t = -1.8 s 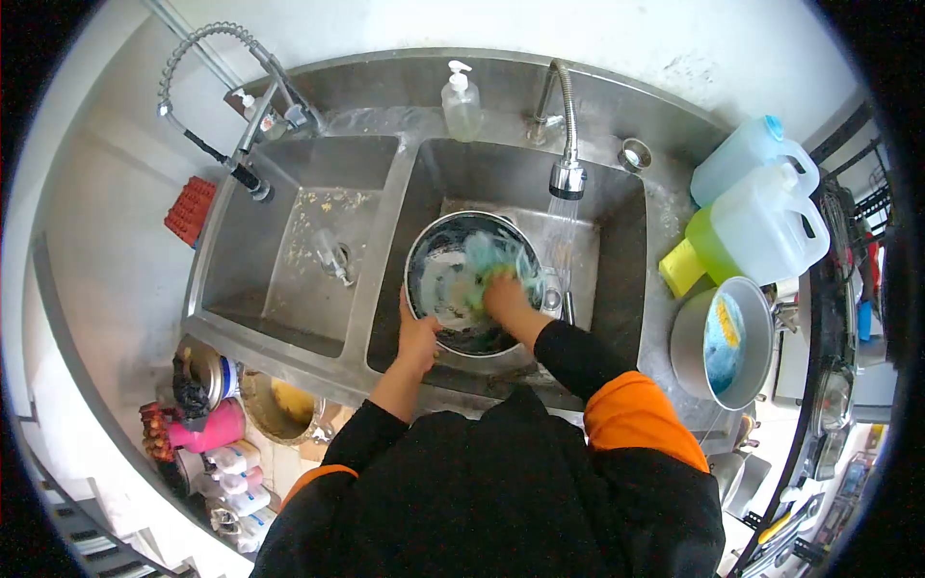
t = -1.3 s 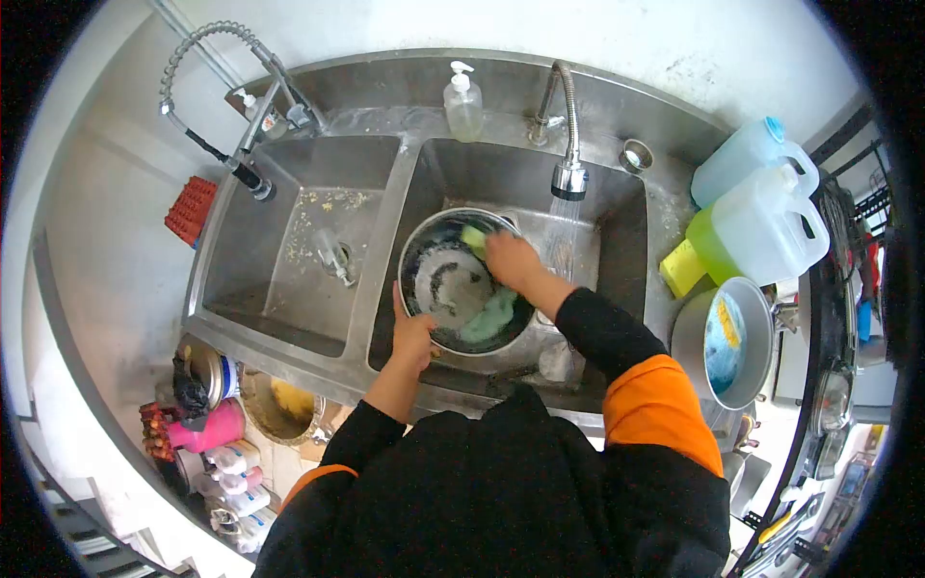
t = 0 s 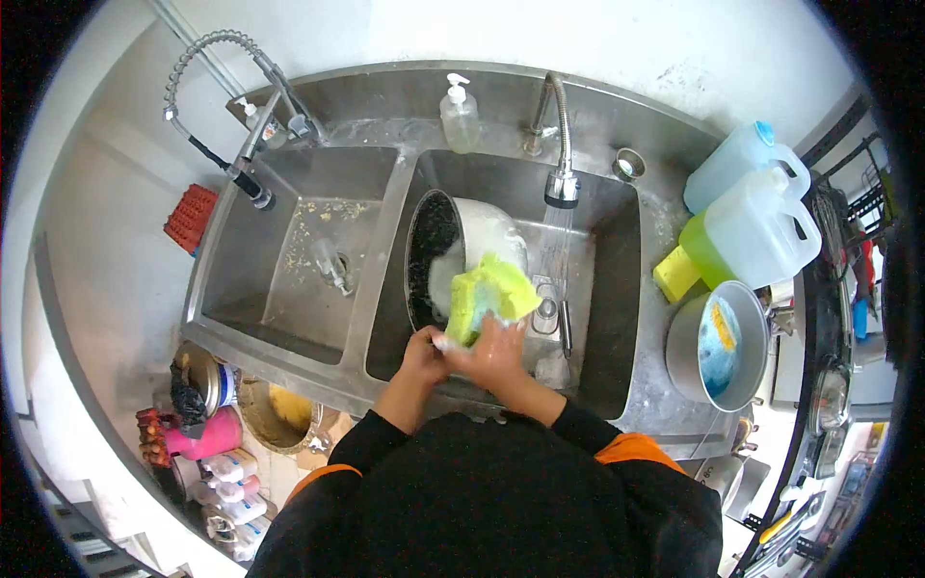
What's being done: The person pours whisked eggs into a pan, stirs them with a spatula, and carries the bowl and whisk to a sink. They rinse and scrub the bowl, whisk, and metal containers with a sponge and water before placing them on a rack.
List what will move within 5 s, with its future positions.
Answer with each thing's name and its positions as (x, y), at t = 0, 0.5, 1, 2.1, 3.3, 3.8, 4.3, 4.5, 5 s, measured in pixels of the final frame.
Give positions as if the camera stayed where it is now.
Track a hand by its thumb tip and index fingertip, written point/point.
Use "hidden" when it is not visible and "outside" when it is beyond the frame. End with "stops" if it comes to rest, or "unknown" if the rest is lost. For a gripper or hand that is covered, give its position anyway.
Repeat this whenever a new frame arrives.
round metal bowl with dark interior: (461, 262) (452, 283) (460, 321) (455, 334) stops
yellow-green sponge: (488, 295) (540, 298) (565, 300) (528, 349) (504, 256) (520, 263) (505, 301) (511, 283) (468, 329)
wire whisk: (562, 301) (562, 301) (562, 301) (552, 273) (464, 336) (466, 315) (467, 301) (469, 294) (446, 268)
left hand: (438, 330)/(453, 323) (415, 347)/(423, 340) (416, 320)/(411, 292) (539, 291)/(529, 287) (480, 329)/(473, 308) (465, 328)/(453, 300) (451, 279)/(484, 313) (448, 270)/(486, 313) (457, 257)/(441, 228)
right hand: (467, 329)/(485, 306) (491, 272)/(471, 270) (563, 292)/(559, 294) (522, 322)/(538, 321) (506, 273)/(512, 270) (518, 248)/(509, 243) (520, 272)/(516, 261) (526, 256)/(523, 232) (469, 297)/(475, 287)

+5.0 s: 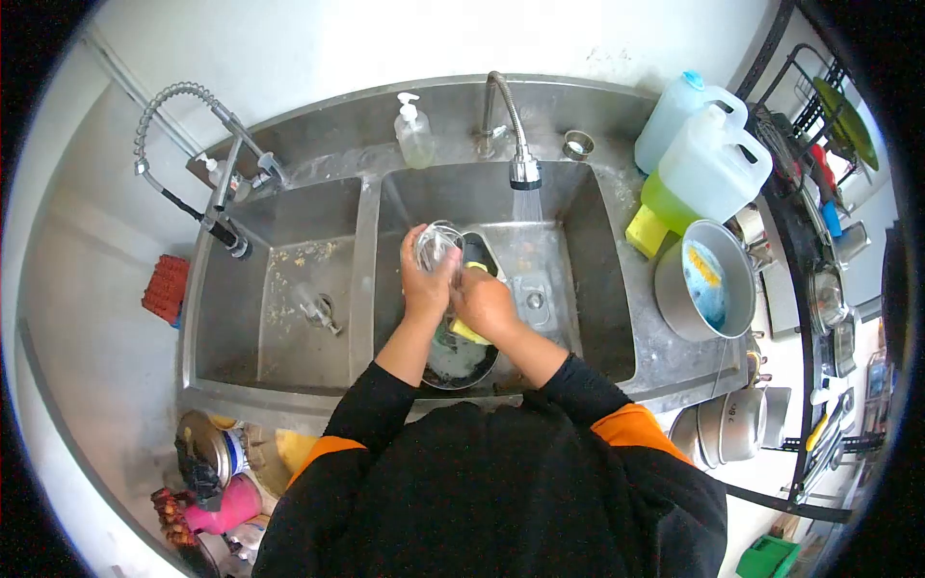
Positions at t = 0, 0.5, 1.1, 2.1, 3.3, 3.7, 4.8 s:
yellow-green sponge: (468, 321) (432, 259) (467, 313) (545, 360) hidden hidden (527, 351)
wire whisk: (439, 256) (469, 316) (442, 299) (434, 309) (437, 286) stops
left hand: (445, 250)/(423, 229) (421, 257)/(432, 243) (411, 279)/(418, 276) (400, 270)/(407, 274) (445, 297)/(430, 287) (452, 314)/(441, 306) (465, 316)/(454, 306)
right hand: (462, 290)/(465, 280) (449, 264)/(444, 242) (479, 306)/(481, 292) (548, 330)/(550, 329) (544, 317)/(552, 316) (525, 333)/(531, 330) (514, 333)/(516, 331)

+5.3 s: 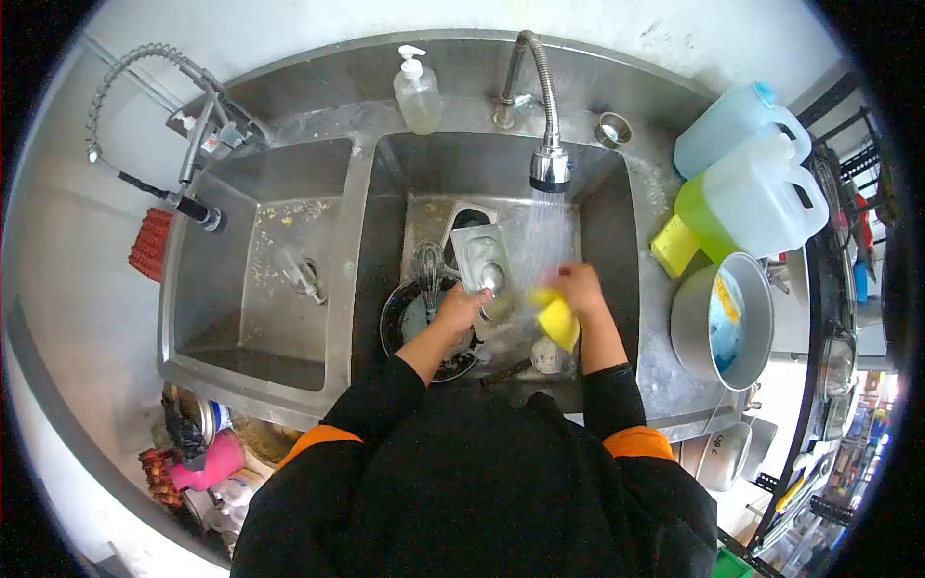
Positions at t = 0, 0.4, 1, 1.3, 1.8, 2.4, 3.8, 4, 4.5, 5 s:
yellow-green sponge: (556, 318) (469, 278) (447, 353) (481, 340) (531, 320) hidden hidden hidden (549, 346) (529, 359)
flat metal container lid: (484, 267) (474, 268) (448, 268) (477, 299) (431, 320) (434, 330) stops
deep rectangular metal container: (465, 227) (465, 227) (465, 227) (465, 227) (465, 227) (469, 233) (488, 274) (492, 271) (517, 285) (482, 289)
left hand: (492, 295)/(486, 289) (480, 311)/(482, 295) (433, 280)/(421, 285) (455, 310)/(465, 326) (418, 320)/(401, 311) (420, 323)/(411, 310) (425, 364)/(417, 351) (428, 362)/(419, 348) (497, 330)/(480, 297) (457, 271)/(450, 274)
right hand: (544, 279)/(550, 274) (467, 295)/(480, 269) (445, 315)/(440, 309) (495, 272)/(481, 270) (531, 292)/(524, 298) (480, 284)/(475, 270) (485, 315)/(489, 311) (491, 317)/(494, 310) (535, 319)/(534, 320) (505, 325)/(511, 314)

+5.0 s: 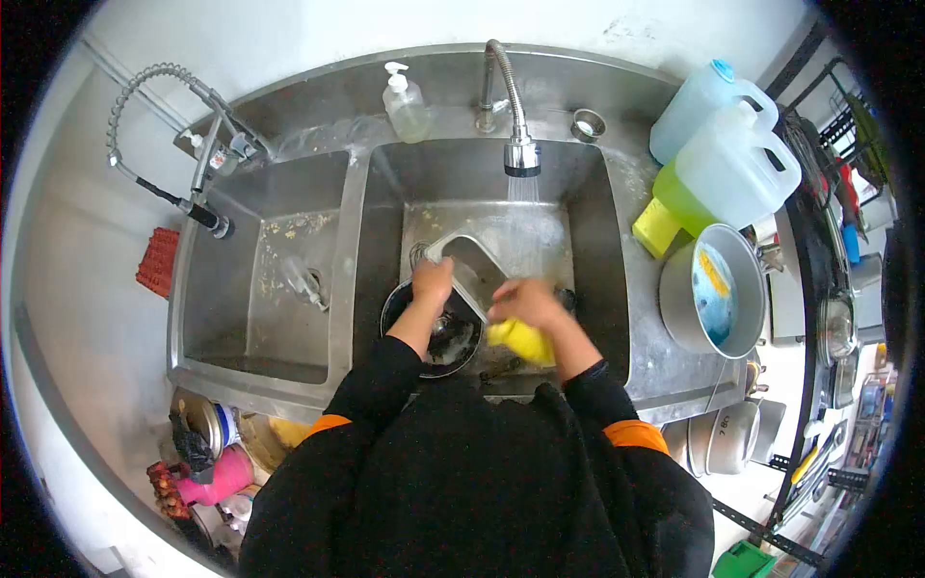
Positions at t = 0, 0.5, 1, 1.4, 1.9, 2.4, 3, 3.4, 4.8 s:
yellow-green sponge: (520, 340) hidden hidden hidden (499, 261) (459, 258) (505, 232) (454, 280) (537, 344)
deep rectangular metal container: (471, 276) (506, 302) (488, 296) (486, 282) (481, 295) (489, 284) (453, 273) (437, 287) (457, 316)
left hand: (449, 262)/(443, 267) (483, 277)/(477, 275) (479, 269)/(475, 249) (475, 266)/(472, 242) (466, 271)/(461, 250) (451, 270)/(452, 256) (426, 254)/(425, 242) (419, 249)/(432, 243) (453, 311)/(439, 293)
right hand: (495, 308)/(501, 298) (483, 300)/(486, 290) (481, 284)/(482, 274) (485, 308)/(484, 297) (476, 290)/(472, 277) (460, 250)/(448, 253) (510, 226)/(505, 211) (458, 296)/(443, 274) (540, 331)/(545, 332)

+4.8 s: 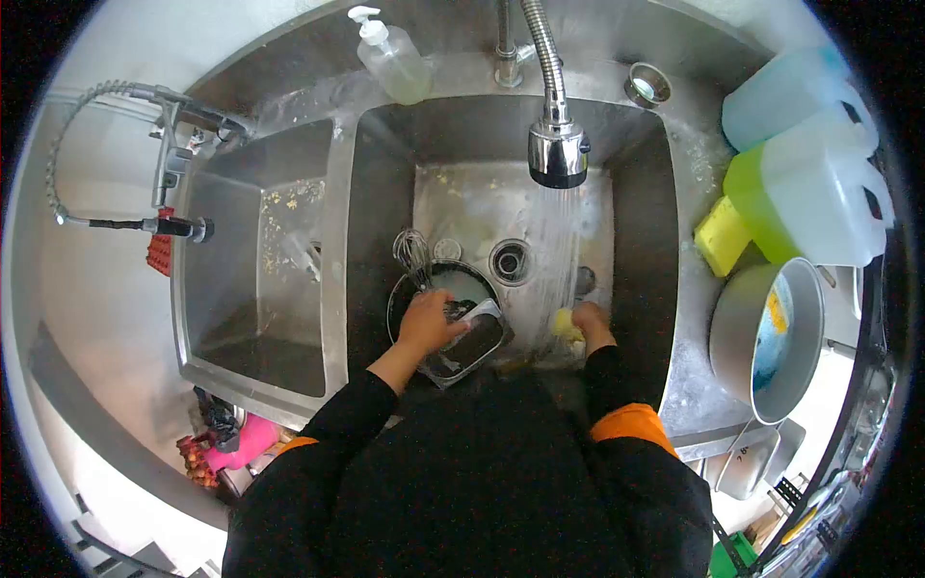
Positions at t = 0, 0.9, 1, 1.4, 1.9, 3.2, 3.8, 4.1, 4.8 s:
yellow-green sponge: (567, 325) (552, 263) (541, 269) (532, 303) (536, 264) (771, 362) stops
deep rectangular metal container: (464, 341) (453, 373) (453, 373) (453, 373) (453, 373) (453, 373) (461, 352) (463, 349) (476, 352)
gray measuring scoop: (582, 282) (566, 285) (558, 286) (525, 276) (530, 304) (530, 207) (563, 241) (566, 222) (576, 228)
left hand: (464, 320)/(449, 296) (516, 272)/(557, 288) (514, 280)/(544, 286) (508, 295)/(506, 283) (529, 327)/(527, 340) (515, 232)/(503, 209) (453, 344)/(446, 324) (456, 339)/(443, 327) (480, 342)/(463, 337)
right hand: (570, 317)/(576, 318) (545, 313)/(562, 290) (544, 313)/(553, 289) (528, 310)/(520, 311) (549, 289)/(535, 283) (551, 219)/(540, 231) (548, 285)/(555, 284) (550, 250)/(556, 240) (577, 295)/(541, 320)

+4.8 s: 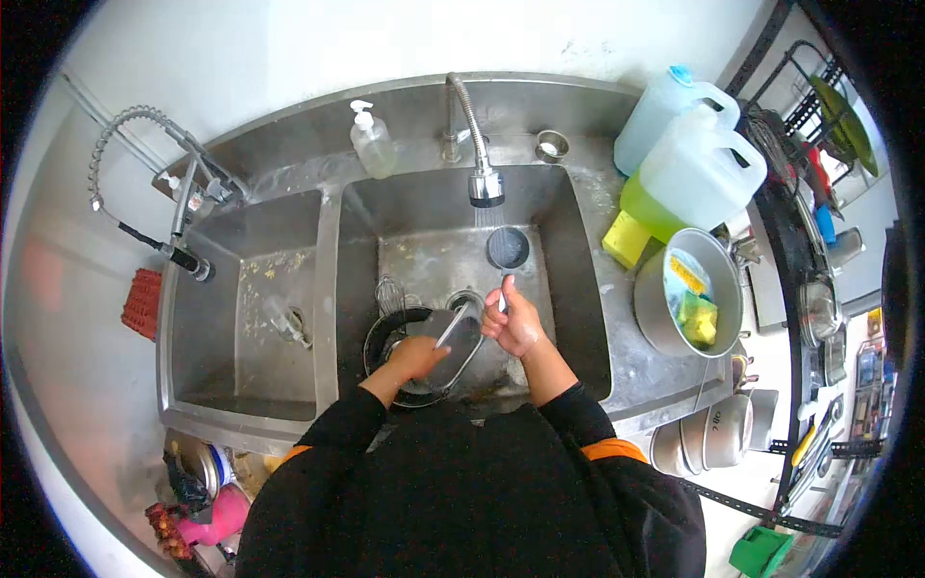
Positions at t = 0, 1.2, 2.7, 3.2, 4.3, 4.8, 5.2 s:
deep rectangular metal container: (447, 344) (513, 257) (494, 326) (470, 299) (496, 300) (457, 311) (464, 336)
gray measuring scoop: (507, 249) (758, 326) (459, 252) (516, 217) (467, 264) (524, 253) (518, 280)
left hand: (448, 350)/(433, 353) (484, 278)/(491, 287) (432, 311)/(437, 320) (417, 307)/(428, 313) (493, 309)/(495, 305) (424, 287)/(445, 282) (413, 301)/(437, 292)
right hand: (512, 278)/(491, 298) (737, 364)/(741, 364) (481, 290)/(487, 278) (499, 249)/(507, 247) (496, 265)/(501, 265) (560, 253)/(556, 259) (556, 280)/(559, 293)

